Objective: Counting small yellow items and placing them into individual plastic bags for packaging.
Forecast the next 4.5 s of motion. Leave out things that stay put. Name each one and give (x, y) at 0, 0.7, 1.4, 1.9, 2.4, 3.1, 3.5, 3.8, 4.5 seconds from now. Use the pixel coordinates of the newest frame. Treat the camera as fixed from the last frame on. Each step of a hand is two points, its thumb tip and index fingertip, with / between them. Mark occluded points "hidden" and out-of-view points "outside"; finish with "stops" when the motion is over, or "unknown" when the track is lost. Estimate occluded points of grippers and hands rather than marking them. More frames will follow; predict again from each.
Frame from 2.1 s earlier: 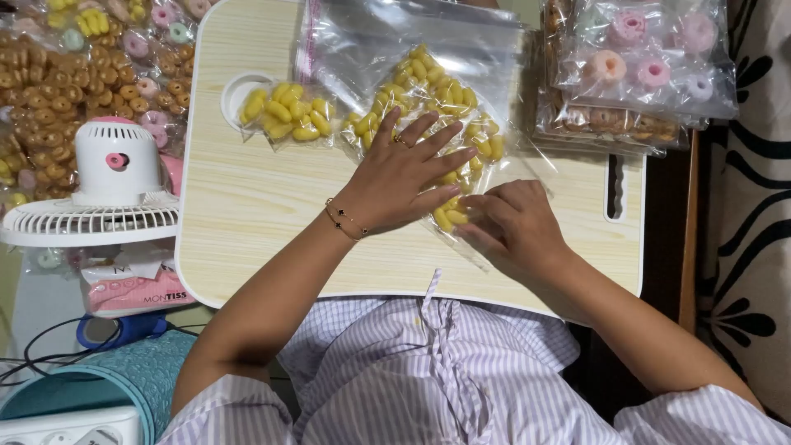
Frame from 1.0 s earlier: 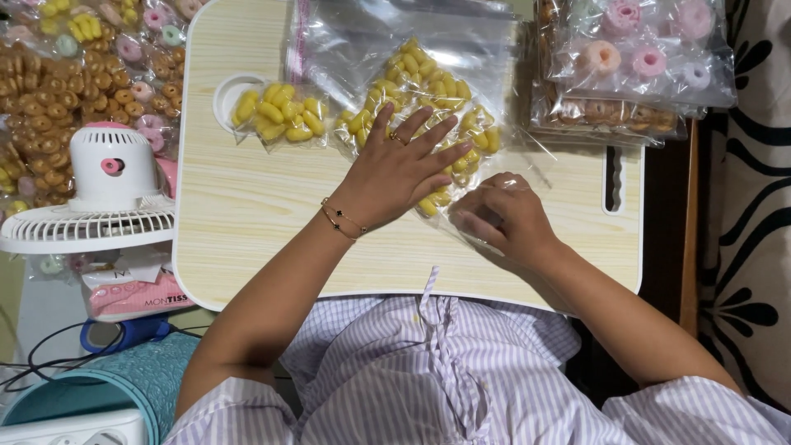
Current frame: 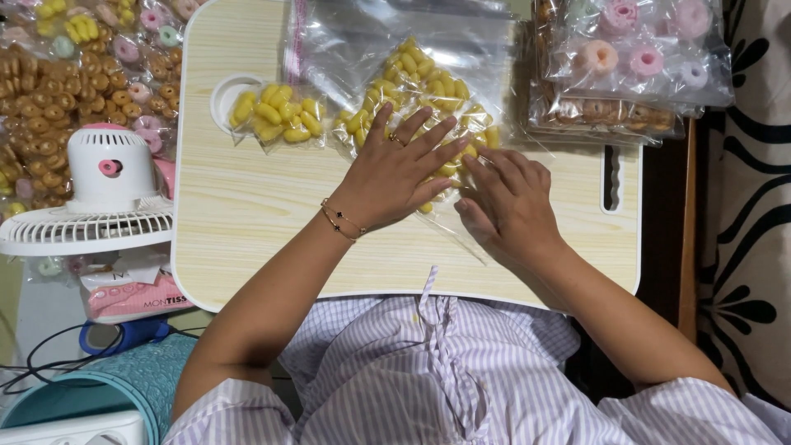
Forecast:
left hand: (451, 185)/(467, 141) (439, 175)/(466, 143) (452, 188)/(465, 142) (468, 172)/(481, 128) (469, 171)/(480, 127) (470, 169)/(483, 127) (470, 172)/(483, 127) (468, 172)/(483, 129) (481, 180)/(491, 113)
right hand: (461, 200)/(467, 156) (461, 216)/(458, 201) (475, 192)/(481, 170) (481, 185)/(498, 154) (484, 182)/(500, 143) (476, 189)/(470, 158) (491, 181)/(497, 148) (475, 188)/(490, 138) (571, 157)/(573, 189)

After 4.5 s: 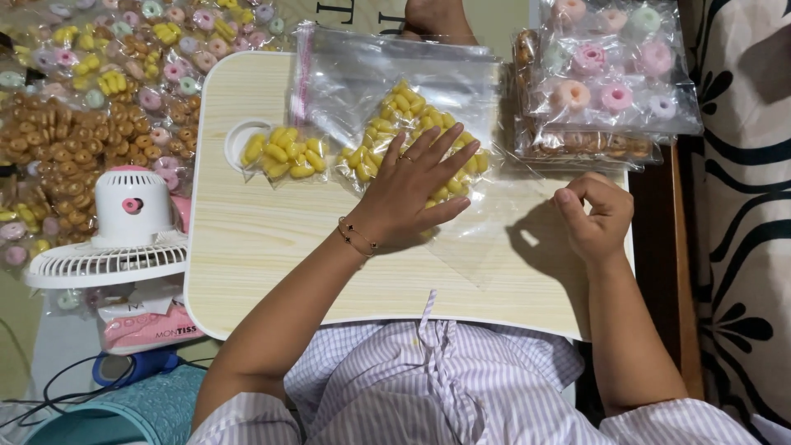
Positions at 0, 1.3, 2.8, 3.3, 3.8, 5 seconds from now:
small packet of yellow pieces: (282, 142) (282, 142) (273, 128) (464, 185) (479, 195) (468, 196)
left hand: (471, 209)/(477, 148) (266, 143)/(247, 120) (248, 126)/(250, 127) (446, 162)/(444, 164) (476, 197)/(475, 177) (471, 208)/(464, 193)
right hand: (555, 185)/(561, 214) (559, 171)/(555, 194) (564, 169)/(556, 189) (500, 211)/(493, 173) (485, 204)/(483, 181) (480, 209)/(482, 189)

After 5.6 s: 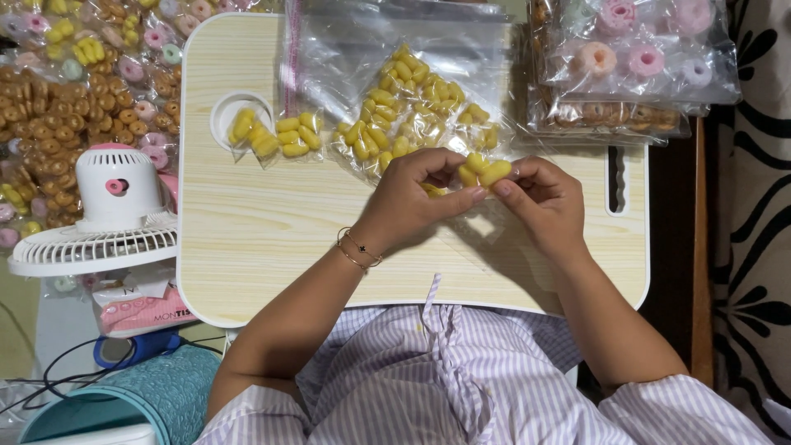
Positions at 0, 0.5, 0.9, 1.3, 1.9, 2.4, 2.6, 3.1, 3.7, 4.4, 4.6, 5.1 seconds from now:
small packet of yellow pieces: (484, 172) (487, 169) (489, 170) (489, 170) (486, 167) (486, 167) (487, 167) (487, 167) (489, 167) (614, 157) (624, 197) (544, 220)
left hand: (485, 197)/(473, 179) (478, 186)/(471, 178) (477, 186)/(470, 182) (478, 185)/(470, 183) (475, 188)/(465, 183) (478, 189)/(468, 183) (477, 188)/(467, 182) (479, 188)/(469, 182) (478, 187)/(471, 180) (453, 193)/(456, 170) (464, 223)/(469, 205) (498, 227)/(490, 175)
right hand: (499, 181)/(503, 178) (490, 187)/(493, 185) (496, 188)/(499, 191) (493, 188)/(496, 190) (492, 182)/(495, 192) (494, 181)/(497, 189) (494, 181)/(495, 189) (494, 182)/(499, 191) (493, 185)/(496, 191) (632, 170)/(665, 139) (647, 199)/(662, 185) (564, 217)/(562, 206)

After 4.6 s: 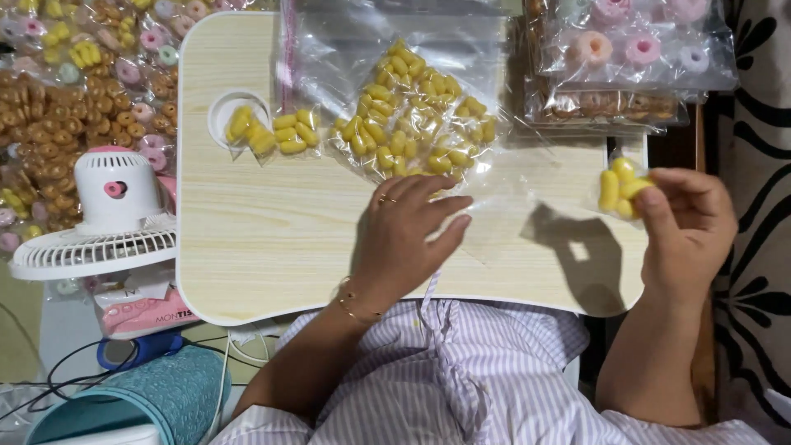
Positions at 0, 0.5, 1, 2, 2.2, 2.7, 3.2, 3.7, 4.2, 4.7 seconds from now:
small packet of yellow pieces: (623, 189) (544, 213) (555, 199) (457, 189) (445, 190) (440, 192) (438, 192) hidden hidden hidden
left hand: (465, 218)/(469, 200) (498, 222)/(490, 170) (497, 222)/(500, 169) (426, 158)/(434, 110) (423, 165)/(438, 127) (434, 185)/(452, 152) (442, 186)/(462, 150) (440, 191)/(460, 154) stops
right hand: (646, 190)/(661, 176) (564, 211)/(562, 200) (577, 194)/(575, 184) (484, 199)/(481, 172) (473, 196)/(467, 181) (462, 210)/(462, 188) (451, 217)/(447, 188) (472, 192)/(471, 178) (453, 212)/(446, 203) (452, 224)/(441, 207)

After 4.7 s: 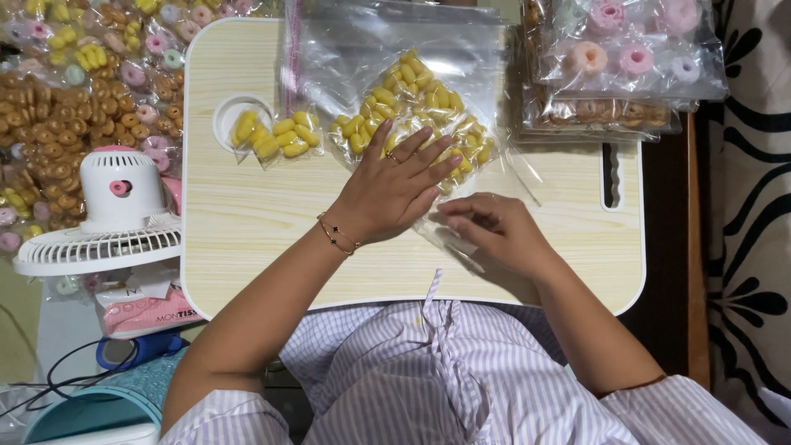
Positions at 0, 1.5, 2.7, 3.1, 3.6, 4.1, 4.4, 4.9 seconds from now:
right hand: (451, 225)/(441, 208) (465, 202)/(472, 162) (465, 201)/(495, 153) (458, 205)/(492, 150) stops

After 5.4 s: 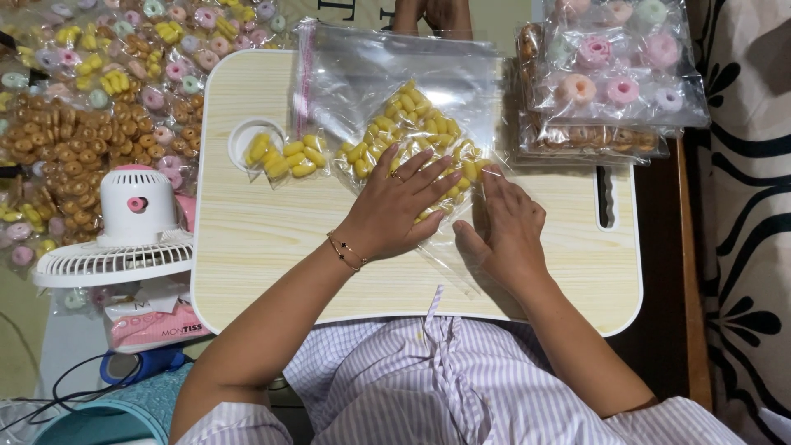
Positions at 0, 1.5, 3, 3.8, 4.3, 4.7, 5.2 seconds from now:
clear plastic bag of yellow packets: (429, 173) (427, 172) (427, 172) (428, 177) (433, 181) (429, 180) (421, 198)
left hand: (443, 215)/(462, 176) (443, 215)/(460, 176) (443, 215)/(460, 177) (429, 254)/(443, 235) (421, 261)/(430, 255) (418, 265)/(425, 261) (400, 285)/(398, 283)
right hand: (456, 224)/(488, 172) (456, 226)/(487, 172) (455, 226)/(486, 174) (566, 219)/(561, 203) (540, 223)/(533, 206) (550, 221)/(532, 209) (509, 243)/(500, 227)

